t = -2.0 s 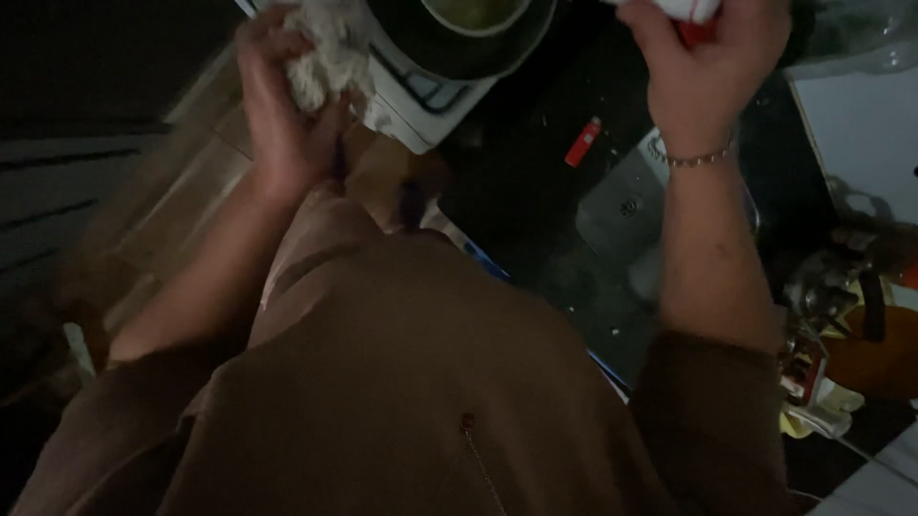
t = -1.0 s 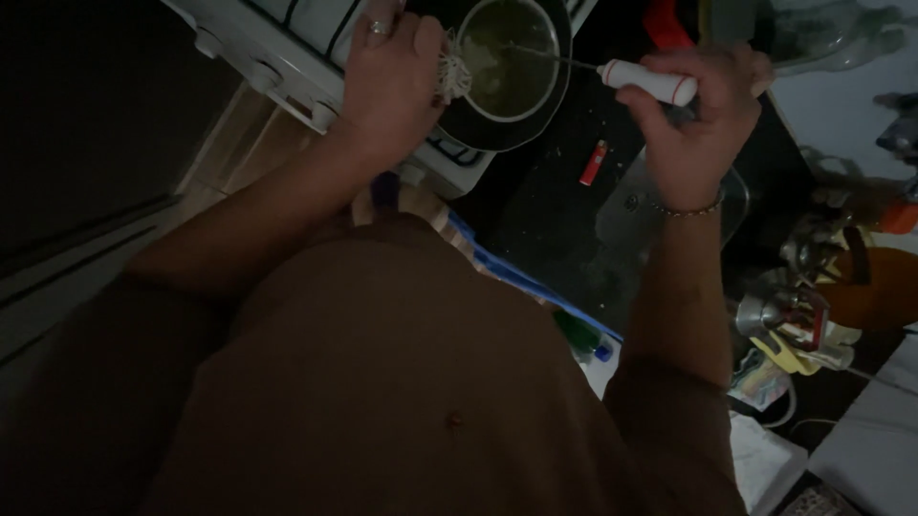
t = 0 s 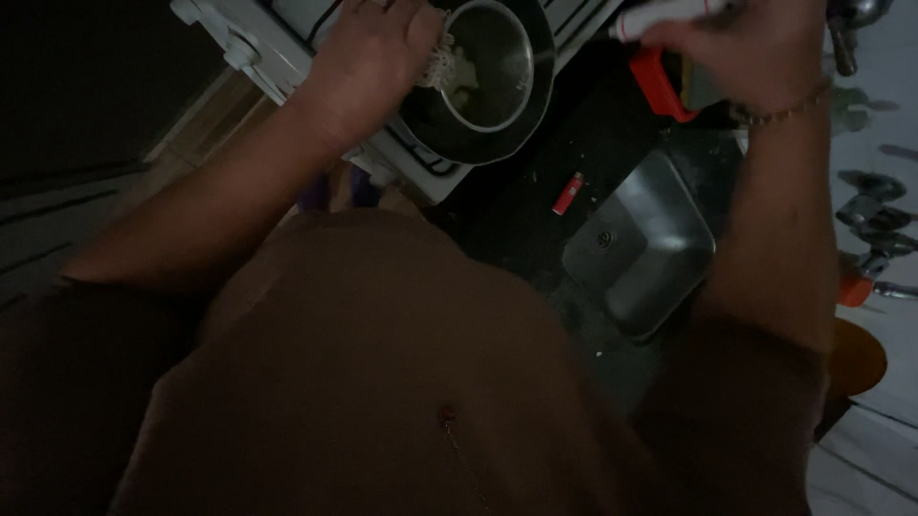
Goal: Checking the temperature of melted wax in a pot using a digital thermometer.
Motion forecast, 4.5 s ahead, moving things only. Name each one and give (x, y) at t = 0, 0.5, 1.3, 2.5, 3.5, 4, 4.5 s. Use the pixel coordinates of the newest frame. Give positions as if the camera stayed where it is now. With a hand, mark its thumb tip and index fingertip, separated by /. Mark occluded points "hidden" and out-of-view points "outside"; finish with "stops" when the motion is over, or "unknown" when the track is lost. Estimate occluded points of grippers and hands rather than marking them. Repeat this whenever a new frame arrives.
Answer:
white digital probe thermometer: (637, 93) (648, 86) (580, 148) (593, 74) (582, 78) (581, 80) (571, 68)
small metal wax pot: (483, 66) (480, 65) (473, 58) (462, 55) stops

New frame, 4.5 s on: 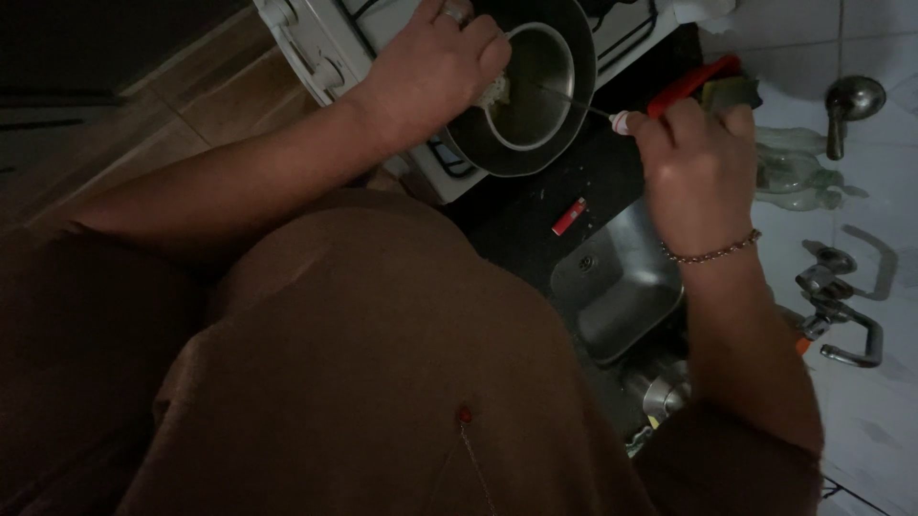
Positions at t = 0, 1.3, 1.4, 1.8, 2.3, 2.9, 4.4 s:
white digital probe thermometer: (627, 123) (645, 125) (648, 123) (635, 127) (630, 116) (627, 113) (640, 108)
right hand: (651, 134)/(639, 130) (640, 133)/(673, 138) (643, 134)/(671, 134) (641, 141)/(652, 125) (641, 122)/(658, 115) (633, 124)/(646, 109) (653, 119)/(651, 108)

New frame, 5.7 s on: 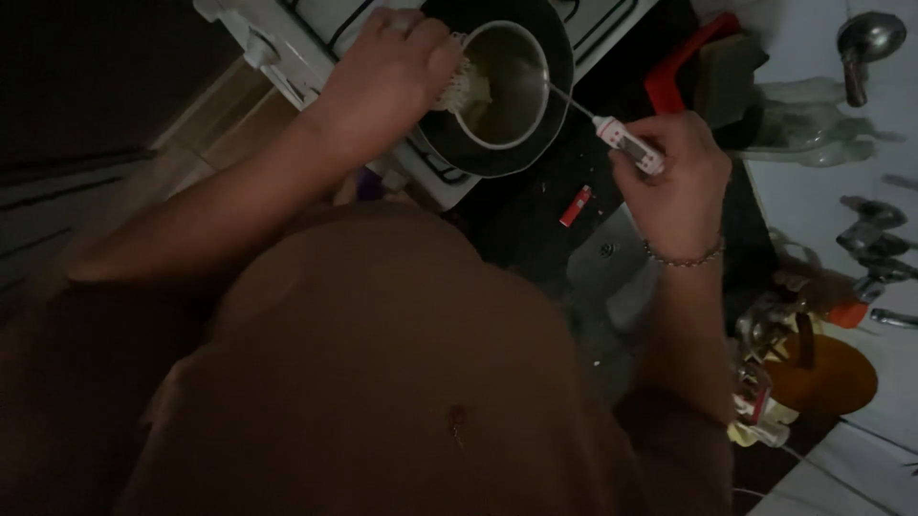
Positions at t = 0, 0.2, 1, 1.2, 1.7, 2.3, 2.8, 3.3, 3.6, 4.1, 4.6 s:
white digital probe thermometer: (627, 143) (612, 149) (582, 149) (578, 151) (589, 148) (578, 145) (563, 151) (580, 144) (571, 152) (588, 150) (596, 150)
white crocheted pot holder: (456, 86) (448, 85) (419, 97) (400, 100) (398, 107) (397, 110) (395, 113) stops
small metal wax pot: (501, 85) (509, 88) (520, 94) stops
left hand: (425, 75)/(448, 53) (419, 83)/(446, 57) (389, 127)/(424, 77) (382, 136)/(406, 78) (383, 136)/(400, 82) (379, 137)/(403, 84) (379, 136)/(401, 85) (378, 143)/(400, 88) (377, 144)/(399, 90) (373, 144)/(399, 93) (381, 149)/(399, 96)
right hand: (615, 150)/(635, 128) (598, 153)/(623, 133) (565, 153)/(592, 136) (561, 153)/(589, 133) (568, 144)/(599, 132) (557, 144)/(587, 131) (547, 151)/(574, 138) (557, 143)/(589, 130) (553, 151)/(582, 135) (569, 148)/(599, 134) (577, 145)/(607, 134)

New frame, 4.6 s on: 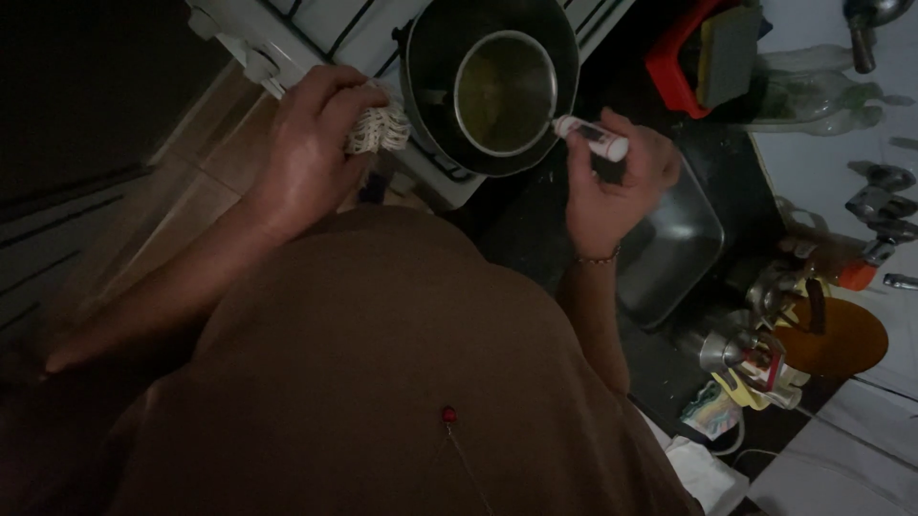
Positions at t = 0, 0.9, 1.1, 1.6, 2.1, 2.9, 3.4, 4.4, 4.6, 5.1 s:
white crocheted pot holder: (377, 122) (377, 124) (377, 124) (380, 126) (381, 126) (377, 125) (375, 126) (445, 80) (443, 76) (459, 81)
small metal wax pot: (505, 93) (505, 93) (505, 93) (505, 93) (505, 93) (505, 93) (505, 93) (529, 85) (520, 80) (538, 91)
left hand: (370, 152)/(381, 98) (365, 152)/(380, 97) (365, 151)/(383, 101) (365, 151)/(383, 98) (363, 150)/(384, 99) (362, 155)/(382, 99) (361, 151)/(378, 98) (405, 80)/(441, 44) (393, 71)/(414, 56) (414, 71)/(430, 54)

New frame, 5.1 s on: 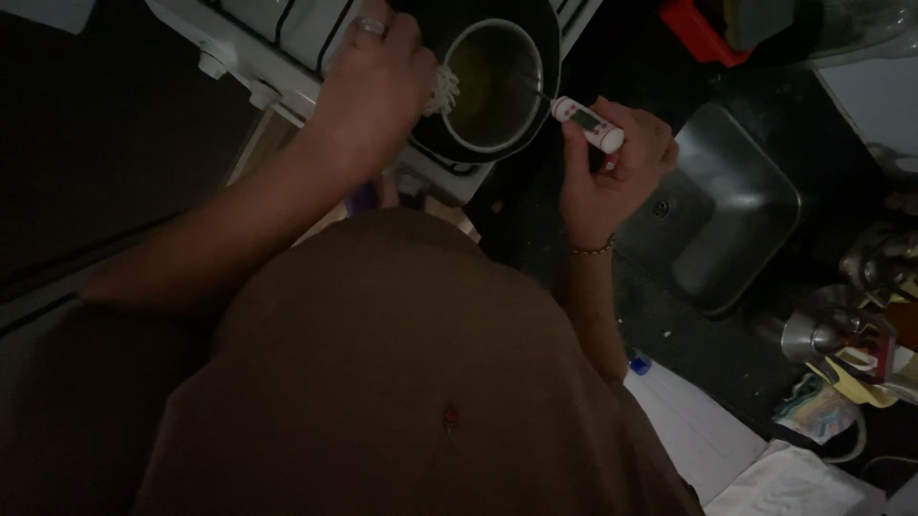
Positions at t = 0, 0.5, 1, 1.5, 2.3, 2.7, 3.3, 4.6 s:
white digital probe thermometer: (587, 123) (571, 142) (565, 149) (552, 155) (563, 147) (548, 162) (573, 136) (559, 146)
left hand: (396, 87)/(407, 68) (406, 83)/(411, 81) (400, 87)/(406, 85) (400, 95)/(413, 80) (400, 92)/(416, 82) (401, 93)/(418, 82) (406, 92)/(423, 80) (407, 98)/(425, 79)
right hand: (567, 118)/(595, 106) (552, 137)/(577, 128) (548, 146)/(574, 137) (538, 152)/(559, 144) (542, 146)/(568, 140) (530, 160)/(557, 148) (553, 132)/(578, 121) (540, 141)/(564, 132)

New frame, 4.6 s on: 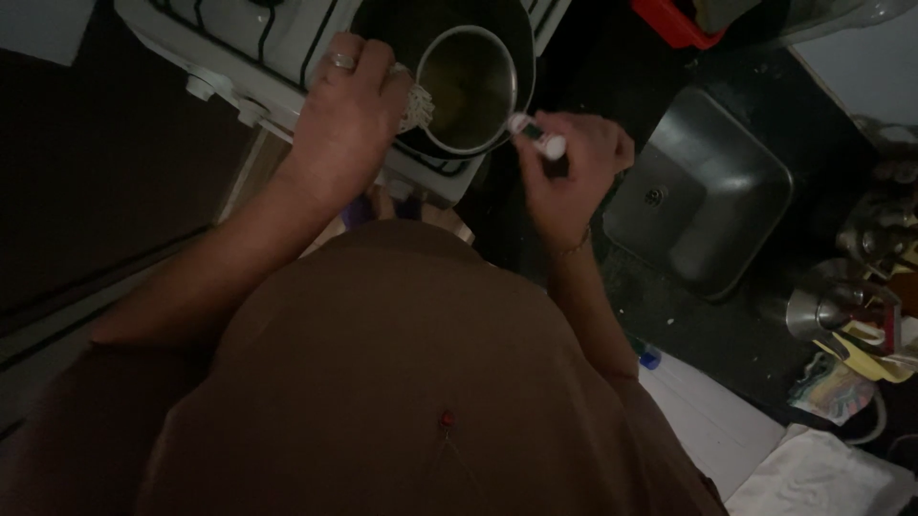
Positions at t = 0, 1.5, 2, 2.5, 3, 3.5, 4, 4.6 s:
white digital probe thermometer: (535, 135) (523, 140) (532, 131) (533, 137) (540, 134) (529, 128) (534, 132) (517, 155)
white crocheted pot holder: (415, 105) (410, 102) (414, 103) (422, 87) (429, 64) (433, 73) (420, 76) (407, 85)
small metal wax pot: (466, 90) (461, 85) (463, 86) (463, 80) (458, 69) (454, 80) (462, 78) (466, 83)
left hand: (380, 102)/(395, 81) (374, 99)/(386, 84) (376, 98)/(390, 80) (381, 80)/(391, 64) (394, 59)/(401, 51) (407, 56)/(404, 46) (395, 76)/(404, 59) (361, 66)/(389, 57)
right hand: (516, 132)/(538, 120) (501, 142)/(519, 129) (507, 130)/(529, 119) (517, 135)/(537, 120) (528, 133)/(549, 121) (517, 129)/(532, 114) (516, 129)/(538, 117) (499, 153)/(526, 138)

